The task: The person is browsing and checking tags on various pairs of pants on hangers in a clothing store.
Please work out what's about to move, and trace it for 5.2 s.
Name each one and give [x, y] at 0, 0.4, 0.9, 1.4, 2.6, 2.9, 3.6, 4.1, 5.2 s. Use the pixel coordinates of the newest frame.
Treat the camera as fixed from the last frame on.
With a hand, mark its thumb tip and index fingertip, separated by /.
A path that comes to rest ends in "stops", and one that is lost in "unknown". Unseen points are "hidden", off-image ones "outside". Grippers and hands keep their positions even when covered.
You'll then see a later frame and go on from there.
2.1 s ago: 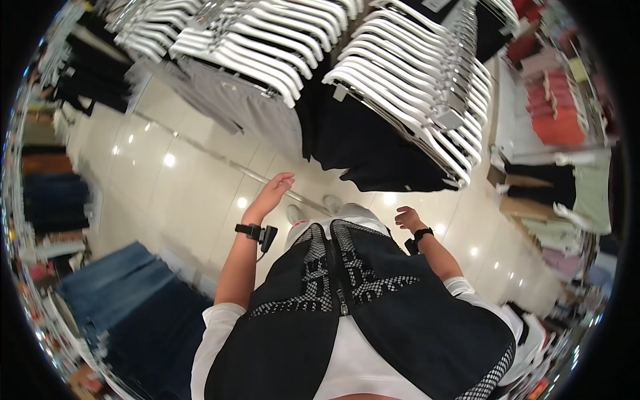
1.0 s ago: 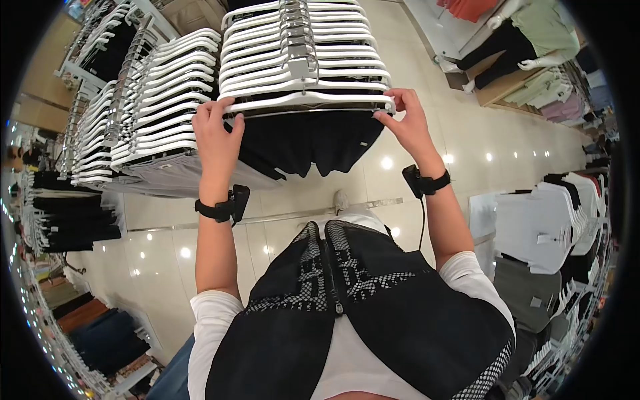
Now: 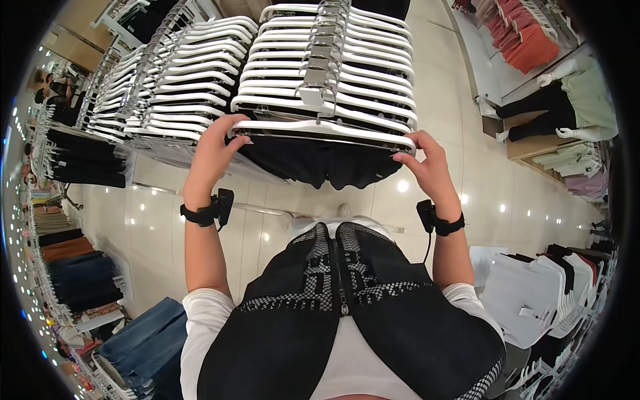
left hand: [246, 140]/[245, 121] [241, 145]/[244, 123] [239, 137]/[240, 120] [242, 127]/[242, 112] [244, 124]/[251, 110] [245, 124]/[250, 111] [244, 125]/[248, 114] [241, 127]/[243, 114] [235, 129]/[237, 117]
right hand: [395, 157]/[404, 141] [394, 159]/[399, 143] [389, 168]/[394, 157] [386, 159]/[394, 144] [388, 154]/[396, 138] [386, 154]/[397, 140] [385, 156]/[399, 142] [385, 156]/[401, 136] [389, 155]/[403, 147]

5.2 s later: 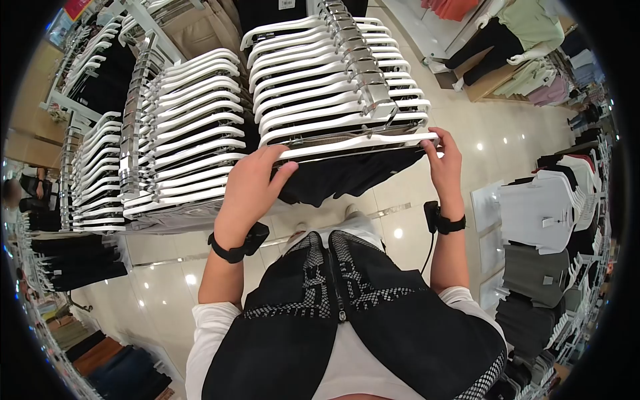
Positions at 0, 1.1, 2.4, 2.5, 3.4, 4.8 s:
black pants on white clip hanger: [352, 168] [349, 158] [322, 172] [318, 176] stops
left hand: [292, 165]/[284, 152] [298, 155]/[273, 142] [207, 272]/[203, 263] [204, 279]/[200, 270] [166, 267]/[165, 259] [159, 237]/[154, 219]
right hand: [425, 141]/[431, 131] [425, 124]/[427, 107] [369, 164]/[373, 149] [336, 189]/[335, 171] [203, 224]/[195, 222] [214, 284]/[206, 270]

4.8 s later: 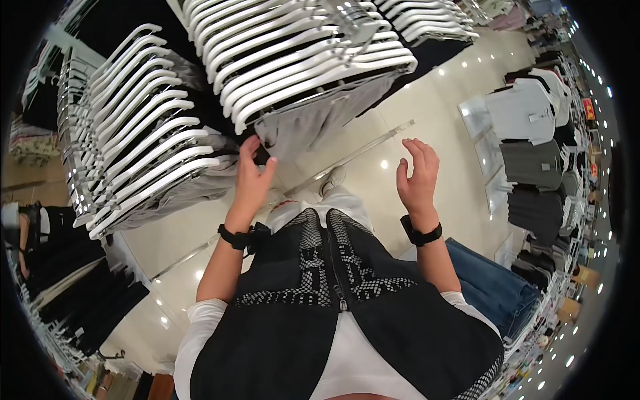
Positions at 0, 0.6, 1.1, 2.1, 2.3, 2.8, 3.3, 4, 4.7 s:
black pants on white clip hanger: [425, 58] [425, 58] [425, 58] [422, 61] [424, 59] [460, 45] [451, 55] [453, 48] [445, 48]
light gray pants on white clip hanger: [315, 118] [337, 124] [333, 112] stops
left hand: [273, 158]/[256, 138] [292, 154]/[283, 147] [327, 184]/[310, 176] [390, 87]/[379, 83] [397, 83]/[379, 75] [418, 62]/[402, 54] [420, 67]/[410, 62] [414, 66]/[404, 68] [409, 63]/[384, 46]
right hand: [407, 161]/[407, 142] [448, 164]/[449, 152] [453, 159]/[451, 147] [476, 86]/[475, 74] [477, 58]/[481, 43] [476, 42]/[472, 24] [473, 28]/[467, 23] [475, 21]/[466, 17] [484, 32]/[475, 26]

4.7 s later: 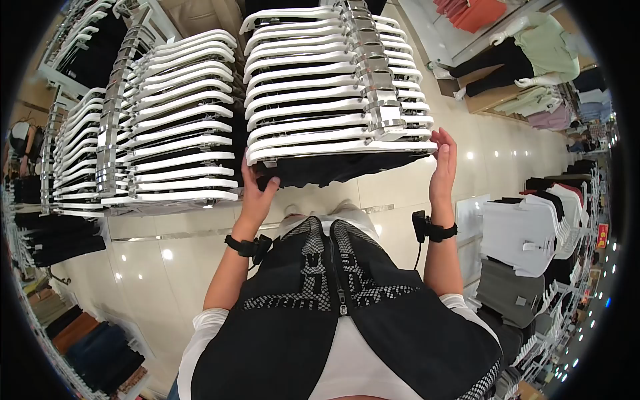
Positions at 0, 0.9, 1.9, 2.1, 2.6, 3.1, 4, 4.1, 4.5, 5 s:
black pants on white clip hanger: [338, 166] [327, 169] [312, 185] [322, 179] [328, 187] [331, 196] [326, 187] [324, 185] [331, 187] [331, 187]
left hand: [277, 178]/[252, 152] [279, 177]/[267, 165] [289, 203]/[295, 203] [284, 199]/[287, 197] [280, 216]/[284, 204] [270, 210]/[280, 200] [291, 225]/[295, 210] [294, 224]/[297, 209] [299, 213]/[279, 213] [341, 181]/[341, 183]
right hand: [445, 144]/[439, 130] [452, 134]/[436, 119] [447, 127]/[433, 134] [429, 139]/[418, 148] [395, 190]/[386, 177] [403, 196]/[388, 181] [409, 209]/[413, 201] [406, 205]/[410, 198] [404, 187]/[401, 176] [416, 171]/[413, 160]

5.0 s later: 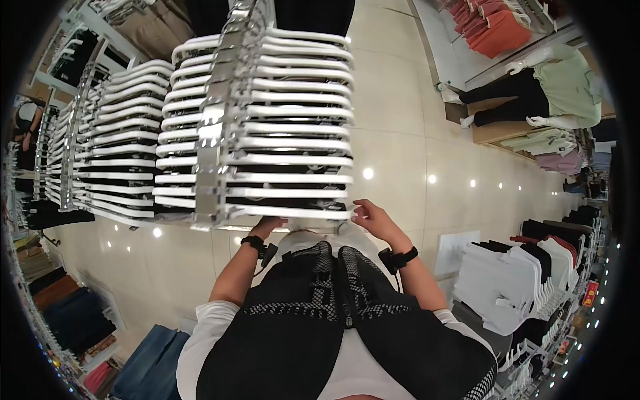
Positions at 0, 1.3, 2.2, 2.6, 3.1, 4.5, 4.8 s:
left hand: [284, 210]/[287, 210] [351, 158]/[353, 160] [350, 25]/[338, 28] [340, 15]/[329, 26] outside/[311, 8] [339, 3]/[339, 10] outside/[337, 5]
right hand: [353, 220]/[357, 204] [431, 84]/[424, 80] [400, 6]/[394, 7] outside outside [272, 6]/[267, 11] outside/[277, 2]

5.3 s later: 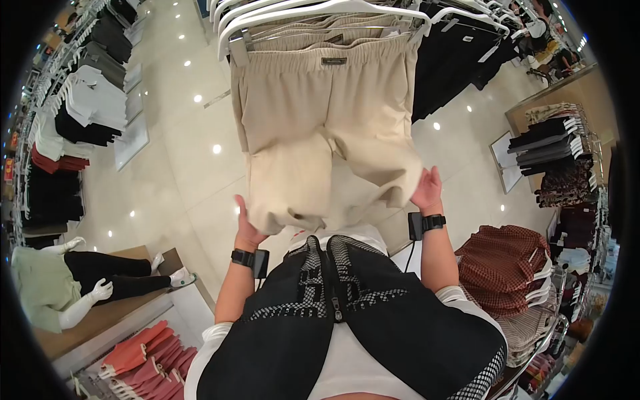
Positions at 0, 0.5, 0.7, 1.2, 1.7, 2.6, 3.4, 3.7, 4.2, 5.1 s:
beige pants on white clip hanger: [328, 135] [330, 139] [337, 141] [339, 145] [349, 151] [329, 141] [334, 141] [330, 141] [326, 133] [285, 110]
left hand: [244, 195]/[274, 188] [276, 209]/[288, 201] [295, 214]/[313, 211] [304, 217]/[317, 206] [340, 224]/[337, 206] [277, 210]/[282, 191] [296, 205]/[315, 184] [302, 224]/[321, 191] [348, 190]/[356, 164] [320, 258]/[321, 261]
right hand: [429, 166]/[407, 158] [396, 166]/[380, 156] [399, 179]/[381, 180] [408, 184]/[393, 175] [435, 164]/[418, 167] [389, 173]/[368, 172] [359, 184]/[347, 169] [362, 189]/[351, 173] [398, 162]/[388, 144] [423, 199]/[421, 201]

